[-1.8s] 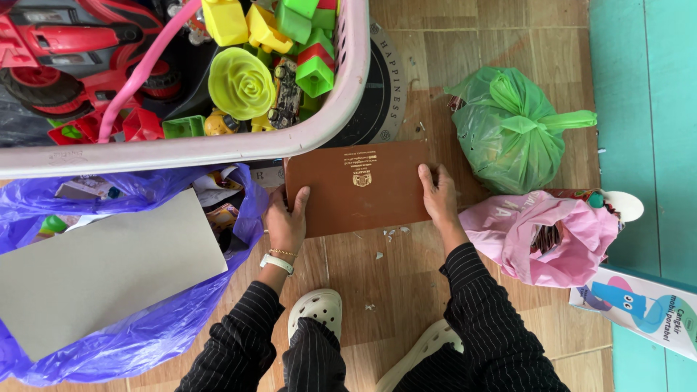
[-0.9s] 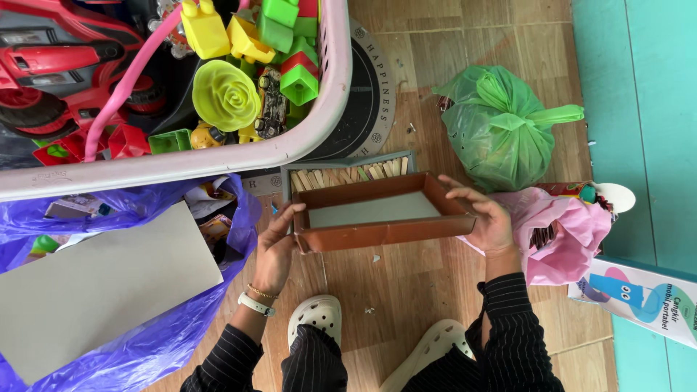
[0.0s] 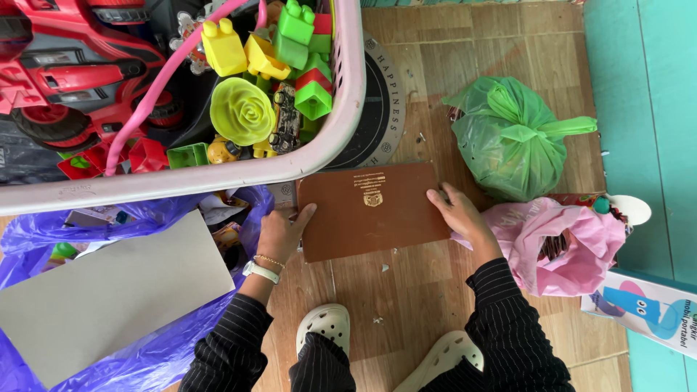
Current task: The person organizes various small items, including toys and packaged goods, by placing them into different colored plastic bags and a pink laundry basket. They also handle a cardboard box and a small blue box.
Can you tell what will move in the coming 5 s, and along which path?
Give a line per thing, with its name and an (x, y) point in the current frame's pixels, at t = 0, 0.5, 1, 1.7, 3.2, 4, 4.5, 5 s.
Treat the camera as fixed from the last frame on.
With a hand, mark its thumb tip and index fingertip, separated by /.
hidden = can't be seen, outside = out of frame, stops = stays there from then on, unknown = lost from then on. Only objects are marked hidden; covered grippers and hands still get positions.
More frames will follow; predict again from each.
brown cardboard box lid: (372, 212) (369, 202) (374, 193) (376, 188) (378, 180) (378, 183) (377, 180) (368, 190)
left hand: (314, 208)/(301, 217) (310, 202)/(296, 212) (319, 188)/(297, 174) (328, 182)/(293, 170) (332, 173)/(299, 159) (346, 190)/(310, 159) (341, 192)/(300, 161) (321, 208)/(283, 177)
right hand: (429, 191)/(445, 182) (428, 183)/(438, 178) (434, 176)/(436, 187) (431, 174)/(445, 184) (438, 165)/(445, 175) (440, 175)/(446, 176) (445, 172)/(444, 176) (442, 171)/(442, 156)

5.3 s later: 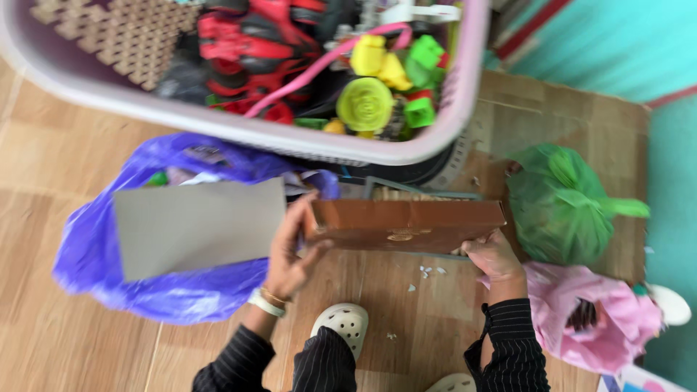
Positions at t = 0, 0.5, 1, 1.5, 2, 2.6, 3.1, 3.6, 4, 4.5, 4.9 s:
brown cardboard box lid: (405, 224) (241, 197) (211, 226) (173, 243) (154, 210) (166, 212) stops
gray tray of wooden sticks: (419, 193) (419, 193) (419, 193) (419, 193) (419, 193) (419, 193) (412, 232) (408, 237) (394, 265) (395, 280) (400, 320)
purple plastic bag: (191, 231) (191, 231) (191, 231) (201, 202) (201, 200) (190, 224) (185, 195) stops
knotted green plastic bag: (561, 205) (561, 205) (561, 205) (561, 205) (561, 205) (561, 205) (561, 205) (561, 205) (561, 205) (545, 227) (533, 303)
left hand: (330, 246)/(312, 197) (223, 296)/(204, 259) (191, 303)/(160, 339) (93, 279)/(60, 244) (28, 291)/(10, 233) (143, 289)/(159, 272) (363, 237)/(352, 222) (364, 230)/(354, 223) (351, 242)/(346, 235) (363, 246)/(358, 237) (381, 276)/(373, 270)
right hand: (465, 242)/(465, 212) (330, 209)/(320, 181) (283, 199)/(280, 184) (240, 218)/(238, 189) (192, 170)/(220, 151) (301, 192)/(295, 164) (465, 246)/(477, 246) (467, 261)/(477, 255) (568, 241)/(589, 227) (564, 237)/(567, 236) (567, 331)/(565, 328)

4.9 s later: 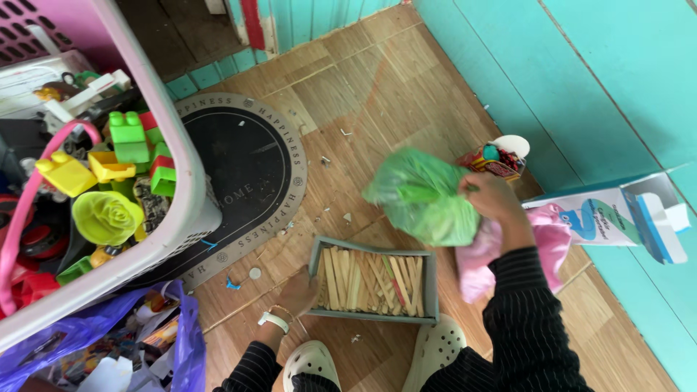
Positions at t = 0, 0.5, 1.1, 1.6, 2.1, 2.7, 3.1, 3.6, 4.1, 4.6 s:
gray tray of wooden sticks: (372, 282) (357, 270) stops
knotted green plastic bag: (425, 197) (427, 231) (414, 252) (414, 252) (414, 252) (414, 252) (414, 252) (414, 252) (414, 252) (485, 227)
pink laundry basket of toys: (71, 169) (71, 169) outside (17, 202) (253, 110) (386, 133) (439, 56) (457, 14) (456, 43) (456, 43)
left hand: (317, 275)/(310, 274) (308, 273)/(300, 265) (20, 266)/(36, 264) (121, 286)/(116, 288) (283, 218)/(278, 219) (355, 210)/(347, 206) (362, 97)/(356, 99) (366, 41)/(359, 50) (364, 181)/(359, 186) (396, 207)/(396, 203)
right hand: (465, 192)/(463, 190) (417, 192)/(425, 169) (158, 134)/(159, 124) (266, 187)/(247, 153) (433, 178)/(429, 155) (486, 230)/(484, 214) (466, 179)/(466, 174) (477, 115)/(486, 109) (500, 188)/(496, 184) (453, 240)/(453, 231)

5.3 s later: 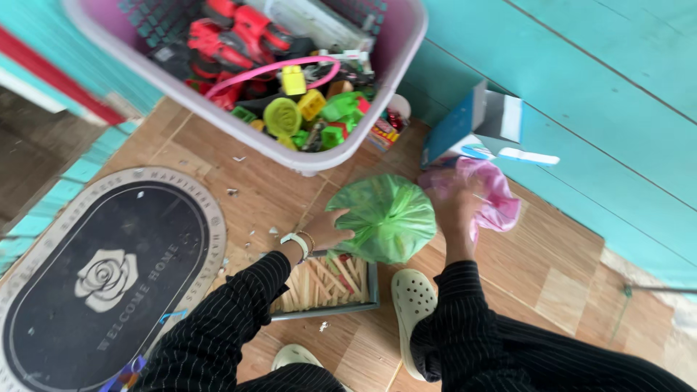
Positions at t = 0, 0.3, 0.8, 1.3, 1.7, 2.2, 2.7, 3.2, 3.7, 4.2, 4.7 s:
knotted green plastic bag: (383, 218) (390, 215) (346, 220) (346, 220) (346, 220) (346, 220) (346, 220) (346, 220) (346, 220) (366, 226) (373, 218)
pink plastic bag: (477, 196) (469, 196) (468, 215) (381, 228) (310, 195) (74, 87) outside outside stops
left hand: (351, 235)/(346, 207) (363, 213)/(361, 195) (463, 177)/(459, 193) (349, 207)/(350, 195) (237, 156)/(245, 154) outside (103, 13)/(111, 8) (174, 67)/(171, 52) (313, 236)/(314, 216) (329, 242)/(341, 230) (302, 193)/(324, 173)
right hand: (428, 186)/(454, 166) (477, 203)/(488, 191) (494, 246)/(487, 241) (433, 203)/(440, 185) (365, 217)/(350, 167) (125, 6)/outside outside outside (379, 212)/(371, 195) (385, 225)/(378, 218) (397, 166)/(390, 156)

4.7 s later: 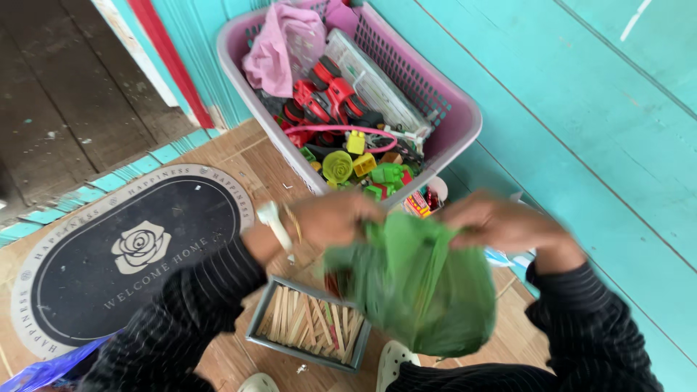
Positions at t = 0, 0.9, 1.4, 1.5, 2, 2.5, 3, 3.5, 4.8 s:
knotted green plastic bag: (419, 283) (350, 60) (359, 66) (358, 74) stops
colorful snack cup with white lid: (425, 199) (425, 199) (425, 199) (425, 199) (425, 199) (429, 217) (424, 231) (647, 240) (592, 282)
small blue and white carton: (510, 253) (510, 253) (510, 253) (510, 253) (510, 253) (510, 253) (510, 253) (541, 270) (539, 297)
left hand: (364, 245)/(387, 234) (353, 95)/(326, 56) (360, 107)/(331, 72) (391, 123)/(369, 84) (451, 223)/(455, 220) (378, 249)/(380, 248) (373, 258)/(376, 255) (519, 260)/(524, 253) (509, 284)/(516, 279)
right hand: (450, 246)/(446, 237) (360, 74)/(368, 51) (408, 130)/(404, 100) (459, 148)/(457, 129) (538, 236)/(541, 234) (421, 236)/(439, 217) (425, 245)/(434, 245) (646, 269)/(669, 273) (598, 311)/(608, 312)

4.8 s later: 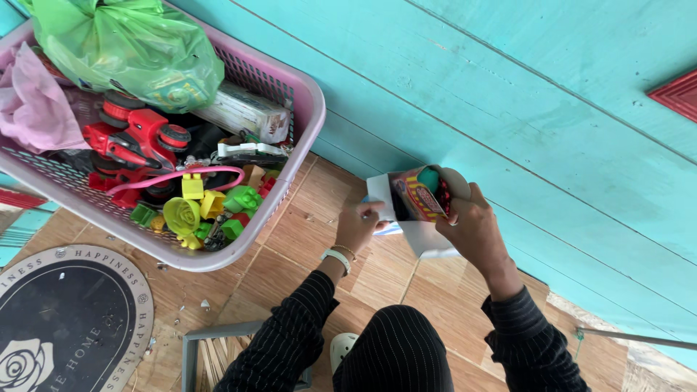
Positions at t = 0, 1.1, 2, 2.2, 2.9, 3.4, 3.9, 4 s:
colorful snack cup with white lid: (425, 194) (398, 204) hidden hidden hidden hidden hidden hidden
left hand: (377, 214)/(383, 206) (367, 199)/(374, 189) (384, 186)/(388, 183) (391, 183)/(391, 171) (401, 181)/(389, 181) (401, 182)/(392, 175) (399, 185)/(393, 176) (396, 188)/(384, 175)
right hand: (439, 217)/(447, 214) (441, 251)/(437, 204) (419, 205)/(439, 179) (421, 192)/(417, 186) (423, 195)/(423, 195) (425, 192)/(428, 193) (421, 203)/(428, 188) (394, 249)/(432, 193)

